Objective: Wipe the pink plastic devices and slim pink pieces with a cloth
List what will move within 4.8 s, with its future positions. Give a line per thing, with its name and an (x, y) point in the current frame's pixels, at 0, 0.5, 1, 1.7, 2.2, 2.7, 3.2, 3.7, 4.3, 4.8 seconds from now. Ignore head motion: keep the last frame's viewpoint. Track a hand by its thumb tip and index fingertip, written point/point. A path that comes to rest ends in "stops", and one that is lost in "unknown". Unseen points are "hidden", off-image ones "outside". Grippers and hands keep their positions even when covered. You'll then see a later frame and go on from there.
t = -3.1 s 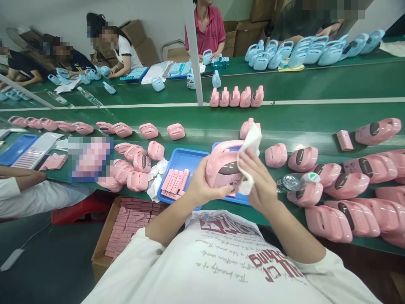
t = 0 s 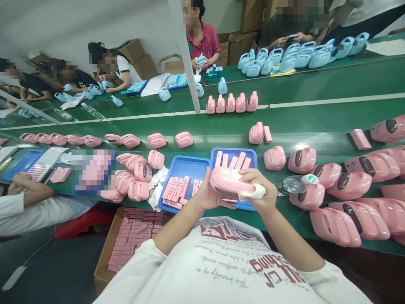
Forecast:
white cloth: (253, 191) (230, 194) (248, 171) (225, 134) (225, 139) (219, 157) (227, 186) (203, 152) (208, 156) (218, 166)
pink plastic device with handle: (229, 182) (216, 174) (234, 170) (217, 130) (219, 133) stops
pink plastic device with handle: (184, 139) (184, 139) (184, 139) (184, 139) (189, 137) (202, 149) (216, 182) (196, 151) (200, 153) (200, 151)
pink plastic device with handle: (157, 140) (157, 140) (157, 140) (157, 140) (157, 140) (157, 140) (157, 140) (157, 140) (157, 140) (166, 145)
slim pink piece: (218, 159) (218, 159) (218, 158) (206, 134) (211, 136) stops
left hand: (211, 168)/(236, 177) (206, 175)/(223, 172) (222, 172)/(220, 167) (211, 143)/(207, 139) (190, 140)/(186, 135) (195, 150)/(200, 146) (209, 181)/(210, 180) (161, 199)/(163, 193) (166, 165)/(167, 163) (169, 147)/(167, 147)
right hand: (241, 192)/(247, 189) (230, 198)/(225, 191) (240, 167)/(247, 170) (222, 131)/(224, 133) (224, 134)/(224, 137) (218, 159)/(215, 150) (224, 181)/(226, 183) (202, 153)/(200, 149) (206, 156)/(206, 148) (213, 162)/(216, 157)

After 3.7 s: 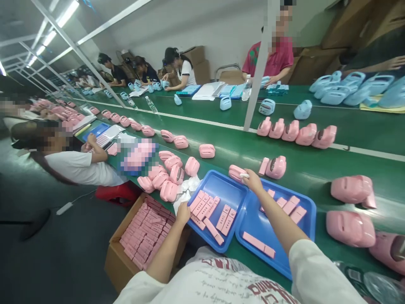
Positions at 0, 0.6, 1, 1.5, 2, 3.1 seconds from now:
white cloth: (244, 177) (248, 182) (260, 200) (262, 204) (272, 219) (291, 239)
pink plastic device with handle: (207, 151) (207, 151) (207, 156) (201, 168) stops
pink plastic device with handle: (181, 142) (181, 142) (181, 142) (181, 142) (186, 141) (266, 225)
left hand: (186, 207)/(189, 201) (200, 174)/(201, 173) (208, 157)/(206, 156) (201, 166)/(197, 168) (187, 143)/(185, 137) (240, 196)/(242, 187)
right hand: (243, 177)/(242, 172) (246, 182)/(247, 172) (255, 193)/(258, 187) (257, 197)/(258, 194) (269, 215)/(272, 212) (315, 251)/(299, 236)

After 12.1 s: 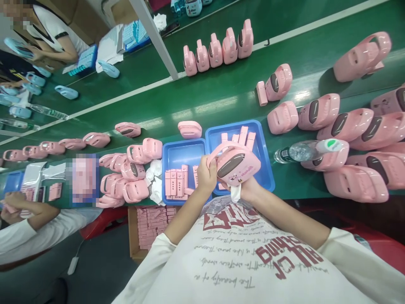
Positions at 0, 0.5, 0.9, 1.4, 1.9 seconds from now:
white cloth: (236, 193) (240, 179) (247, 153) (253, 146) (228, 124)
pink plastic device with handle: (234, 164) (225, 163) (212, 153) (190, 98) (196, 100)
slim pink piece: (251, 141) (251, 141) (249, 142) (245, 125) (217, 105)
left hand: (214, 159)/(216, 158) (216, 163)/(215, 156) (213, 153)/(209, 153) (203, 103)/(198, 102) (183, 124)/(176, 118)
right hand: (231, 164)/(221, 165) (237, 160)/(230, 165) (243, 155)/(252, 145) (245, 139)/(247, 141) (221, 117)/(224, 120)

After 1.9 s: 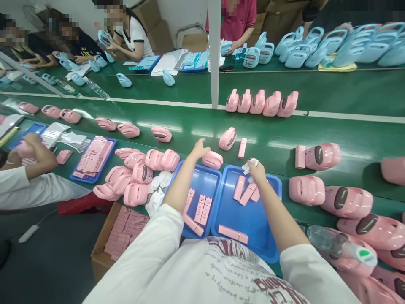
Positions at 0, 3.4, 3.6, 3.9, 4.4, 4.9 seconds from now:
white cloth: (251, 167) (257, 232) (244, 257) (269, 207) (277, 218) (270, 199)
pink plastic device with handle: (212, 160) hidden hidden (240, 230) (249, 247) (249, 217)
right hand: (247, 159)/(248, 161) (250, 264)/(247, 238) (238, 267)/(238, 257) (289, 226)/(254, 203) (262, 223)/(252, 212) (259, 196)/(253, 195)

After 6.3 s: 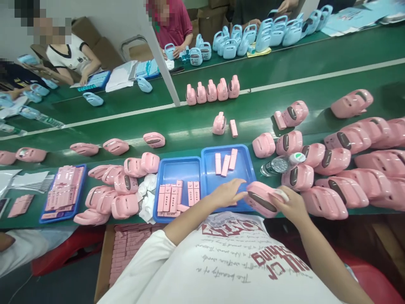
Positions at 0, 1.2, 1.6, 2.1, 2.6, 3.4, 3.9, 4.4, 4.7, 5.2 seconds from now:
white cloth: (280, 195) (290, 181) (240, 213) (225, 185) (252, 184) (256, 180) (256, 181) (255, 183) (248, 182) (245, 183)
pink plastic device with handle: (263, 199) (281, 191) stops
slim pink piece: hidden (197, 175) (232, 196) (217, 168) (191, 146) hidden hidden hidden (186, 151) (191, 158)
left hand: (244, 192)/(246, 184) (199, 170)/(199, 167) (235, 189)/(235, 193) (218, 182)/(217, 163) (191, 140)/(192, 139) (205, 142)/(201, 149) (195, 142)/(197, 150) unknown
right hand: (270, 194)/(278, 200) (292, 174)/(292, 163) (234, 207)/(229, 198) (222, 184)/(219, 172) (250, 176)/(248, 173) (256, 173)/(254, 171) (254, 175)/(252, 174) (255, 178)/(252, 176) (252, 174)/(247, 173) (249, 174)/(245, 171)

